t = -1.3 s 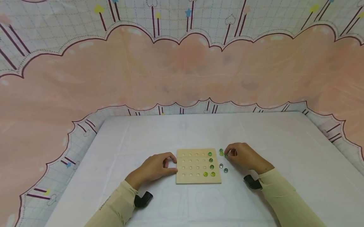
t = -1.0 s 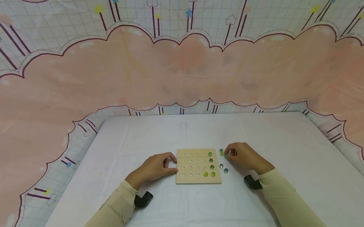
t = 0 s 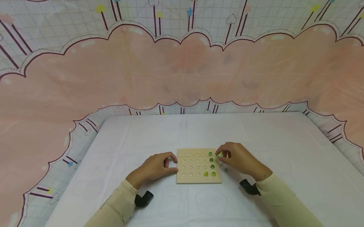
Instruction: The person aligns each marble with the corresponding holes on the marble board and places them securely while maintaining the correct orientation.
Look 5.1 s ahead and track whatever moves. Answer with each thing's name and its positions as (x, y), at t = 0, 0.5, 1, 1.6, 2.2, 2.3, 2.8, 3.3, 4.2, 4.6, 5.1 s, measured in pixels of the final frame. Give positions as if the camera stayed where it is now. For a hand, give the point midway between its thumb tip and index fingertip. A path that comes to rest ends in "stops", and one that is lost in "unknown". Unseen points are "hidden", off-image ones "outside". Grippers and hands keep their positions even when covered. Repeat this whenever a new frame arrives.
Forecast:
green glass marble: (217, 156) (211, 159) (206, 164) stops
right hand: (214, 158) (207, 161) (202, 165) (202, 168) (202, 167) (202, 167) (210, 159) (214, 156) (219, 154) stops

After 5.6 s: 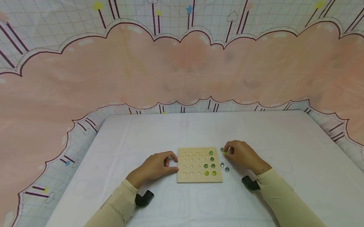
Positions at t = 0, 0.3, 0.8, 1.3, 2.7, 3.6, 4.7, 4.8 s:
yellow glass marble: (224, 153) (224, 153) (216, 156) (207, 157) (205, 159) stops
right hand: (221, 154) (220, 155) (212, 157) (204, 159) (202, 158) (213, 151) (218, 150) (219, 150)

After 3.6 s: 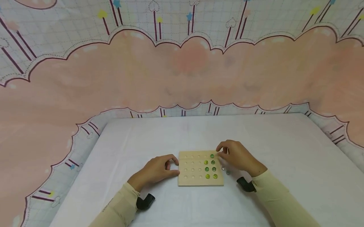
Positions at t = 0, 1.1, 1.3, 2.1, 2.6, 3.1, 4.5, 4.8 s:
green glass marble: (223, 152) (223, 152) (223, 152) (223, 153) (222, 152) (218, 153) (205, 155) (204, 155)
right hand: (214, 154) (219, 153) (219, 153) (220, 154) (218, 153) (214, 154) (201, 156) (201, 156)

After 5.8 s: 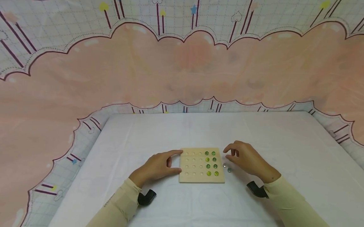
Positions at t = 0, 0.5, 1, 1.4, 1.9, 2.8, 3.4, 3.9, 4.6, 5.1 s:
clear glass marble: (225, 165) (225, 165) (225, 165) (225, 165) (226, 164) (208, 166) (202, 173) stops
right hand: (221, 156) (222, 160) (222, 164) (222, 164) (222, 164) (205, 168) (198, 174) (197, 174) (218, 161) (226, 161)

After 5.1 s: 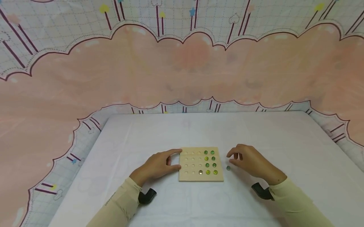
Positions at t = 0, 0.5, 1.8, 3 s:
blue-green glass marble: (228, 168) (228, 168) (215, 162) (201, 165)
right hand: (224, 160) (225, 166) (212, 163) (196, 166)

